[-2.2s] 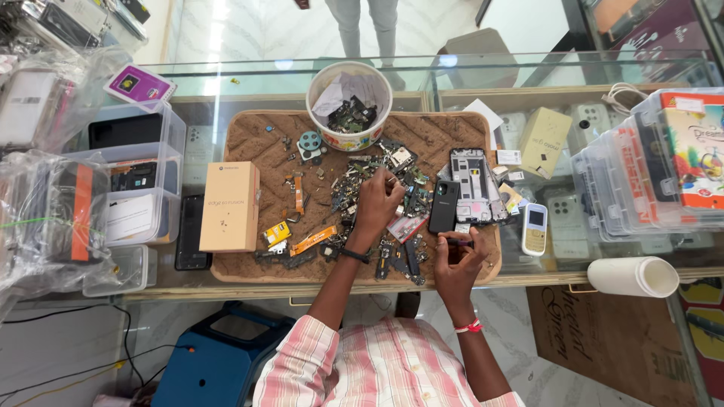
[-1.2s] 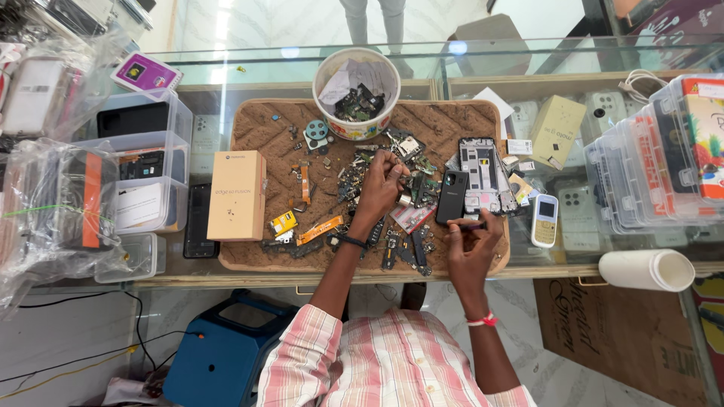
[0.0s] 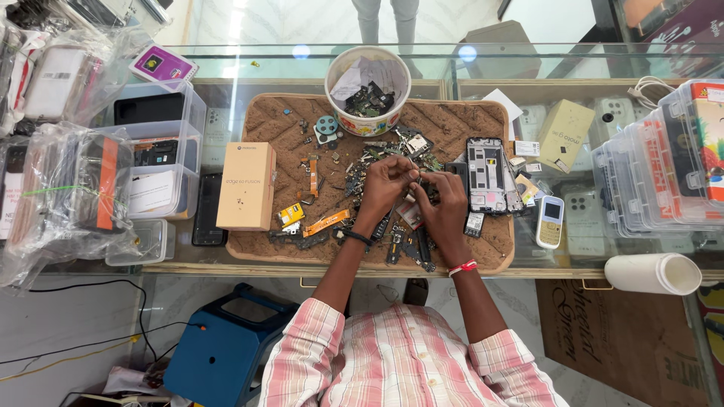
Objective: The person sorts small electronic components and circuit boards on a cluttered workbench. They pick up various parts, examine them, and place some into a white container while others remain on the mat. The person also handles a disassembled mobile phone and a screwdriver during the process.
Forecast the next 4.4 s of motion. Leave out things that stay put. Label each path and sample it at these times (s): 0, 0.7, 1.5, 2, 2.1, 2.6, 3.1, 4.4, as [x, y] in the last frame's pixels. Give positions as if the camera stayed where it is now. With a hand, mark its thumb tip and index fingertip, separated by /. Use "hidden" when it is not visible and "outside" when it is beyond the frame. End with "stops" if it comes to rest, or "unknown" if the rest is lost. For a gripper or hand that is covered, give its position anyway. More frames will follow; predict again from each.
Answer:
tiny electronic component: [416, 173] [416, 174] [410, 176] [417, 167] [419, 167] [423, 168] [430, 182] [420, 192]
left hand: [417, 172]/[413, 172] [398, 156]/[400, 161] [405, 162]/[405, 163] [415, 168]/[414, 167] [416, 168]/[413, 168] [399, 162]/[401, 165] [421, 178]/[416, 181] [401, 186]/[407, 184]
right hand: [415, 186]/[425, 176] [427, 183]/[429, 173] [415, 194]/[413, 186] [429, 180]/[420, 162] [425, 177]/[421, 164] [429, 181]/[429, 162] [438, 181]/[441, 176] [433, 195]/[429, 188]

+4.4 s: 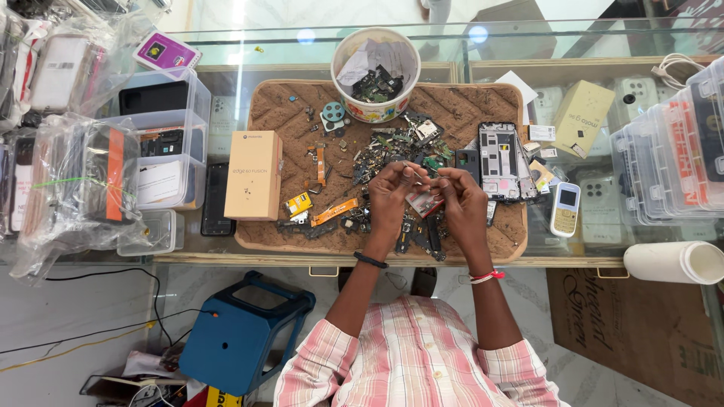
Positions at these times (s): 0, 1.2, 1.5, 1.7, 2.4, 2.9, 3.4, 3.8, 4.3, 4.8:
tiny electronic component: [430, 179] [429, 182] [419, 199] [434, 207] [434, 210] [433, 209] [438, 216] [442, 220] [437, 221] [433, 218]
left hand: [410, 171]/[416, 170] [425, 180]/[423, 165] [414, 198]/[416, 188] [417, 210]/[424, 197] [413, 212]/[425, 201] [419, 216]/[427, 202] [417, 219]/[430, 209] [425, 223]/[434, 214] [418, 223]/[429, 212] [412, 225]/[422, 216]
right hand: [443, 181]/[439, 174] [440, 186]/[424, 175] [437, 207]/[439, 183] [438, 213]/[438, 200] [440, 219]/[441, 206] [443, 218]/[445, 206] [447, 225]/[452, 221] [453, 225]/[459, 221] [448, 226]/[454, 227] [443, 222]/[442, 218]

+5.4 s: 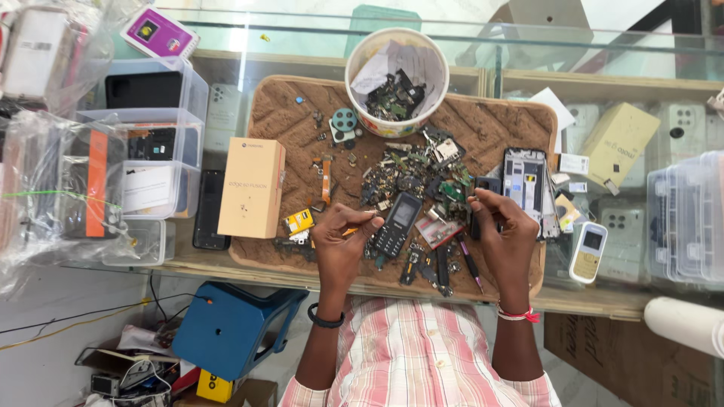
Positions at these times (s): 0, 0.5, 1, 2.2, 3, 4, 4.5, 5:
tiny electronic component: [472, 199] [455, 179] [447, 215] hidden hidden [468, 203] [455, 199] [451, 197]
small silver cylindrical part: hidden hidden [447, 218] [443, 202] [449, 200] [414, 203] [383, 202] [359, 198]
left hand: [379, 221]/[374, 214] [385, 206]/[378, 207] [450, 219]/[449, 208] [433, 202]/[433, 202] [431, 193]/[451, 191] [396, 192]/[419, 202] [367, 199]/[387, 193] [355, 201]/[356, 191]
right hand: [476, 203]/[479, 190] [458, 184]/[462, 170] [445, 222]/[436, 213] [467, 199]/[484, 206] [467, 196]/[487, 204] [478, 204]/[482, 200] [464, 205]/[460, 197] [455, 204]/[456, 197]

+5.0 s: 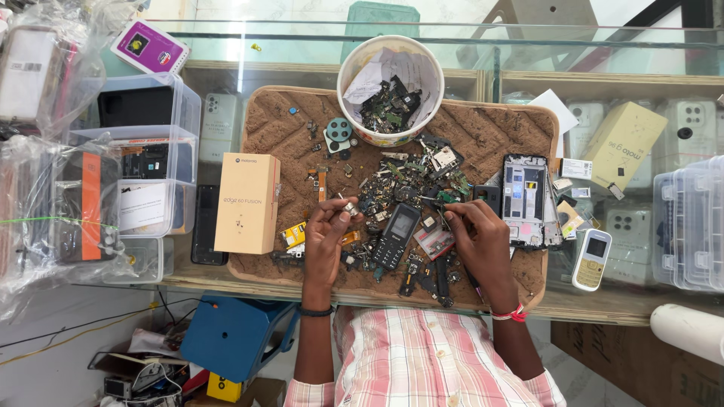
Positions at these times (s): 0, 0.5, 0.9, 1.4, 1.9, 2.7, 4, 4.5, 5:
left hand: [345, 213]/[346, 202] [352, 210]/[353, 205] [347, 214]/[349, 206] [363, 222]/[349, 197] [364, 222]/[359, 209] [358, 221]/[354, 210] [361, 219]/[351, 207] [358, 212]/[349, 203] [312, 224]/[317, 213]
right hand: [448, 214]/[449, 206] [452, 223]/[453, 215] [455, 247]/[456, 240] [455, 258]/[460, 252] [460, 261]/[463, 253] [455, 262]/[459, 255] [453, 261]/[455, 253] stops

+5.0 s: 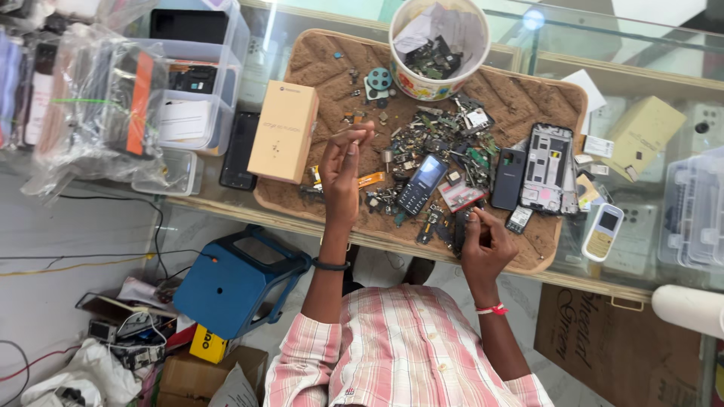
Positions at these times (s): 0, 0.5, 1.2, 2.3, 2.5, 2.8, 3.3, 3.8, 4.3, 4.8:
left hand: [355, 145]/[363, 135] [333, 213]/[330, 206] [325, 211]/[327, 199] [333, 172]/[329, 159] [342, 163]/[333, 163] [339, 159]/[334, 160] [351, 145]/[339, 139] [358, 159]/[360, 145] [405, 224]/[394, 194] [402, 223]/[392, 196]
right hand: [473, 215]/[477, 209] [475, 211]/[477, 206] [473, 210]/[476, 205] [471, 217]/[474, 211] [478, 224]/[482, 217] [531, 242]/[534, 236] [557, 251]/[560, 247] [571, 258]/[594, 254] [584, 237]/[598, 234] [525, 209]/[556, 197]

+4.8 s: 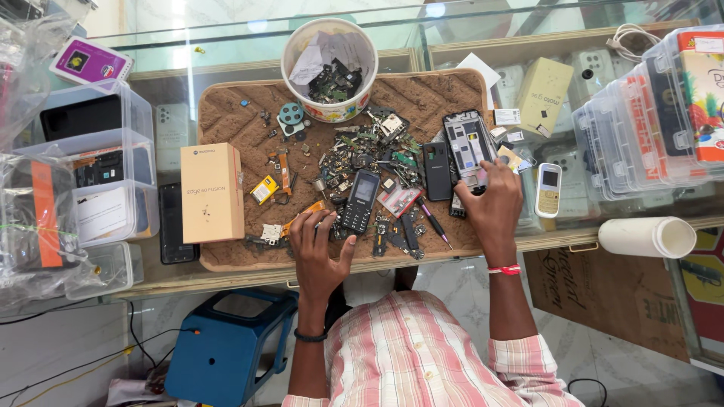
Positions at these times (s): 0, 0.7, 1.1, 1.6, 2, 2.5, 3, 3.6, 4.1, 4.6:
disassembled smartphone frame: [469, 149] [483, 147] [479, 148] [479, 149] [505, 151] [573, 193] [582, 218] [569, 211] [582, 200] [586, 191]
left hand: [353, 236]/[333, 215] [350, 234]/[334, 215] [349, 233]/[333, 217] [347, 233]/[333, 217] [346, 233]/[333, 218] [348, 233]/[338, 218] [348, 234]/[339, 218] [364, 231]/[353, 213] [543, 240]/[566, 212] [536, 256]/[554, 229]
right hand: [461, 184]/[484, 164] [483, 183]/[498, 165] [472, 186]/[489, 167] [476, 185]/[495, 165] [498, 191]/[521, 176] [550, 227]/[586, 218] [554, 247]/[587, 244] [545, 244]/[578, 239] [559, 231]/[595, 220] [561, 220]/[584, 216]

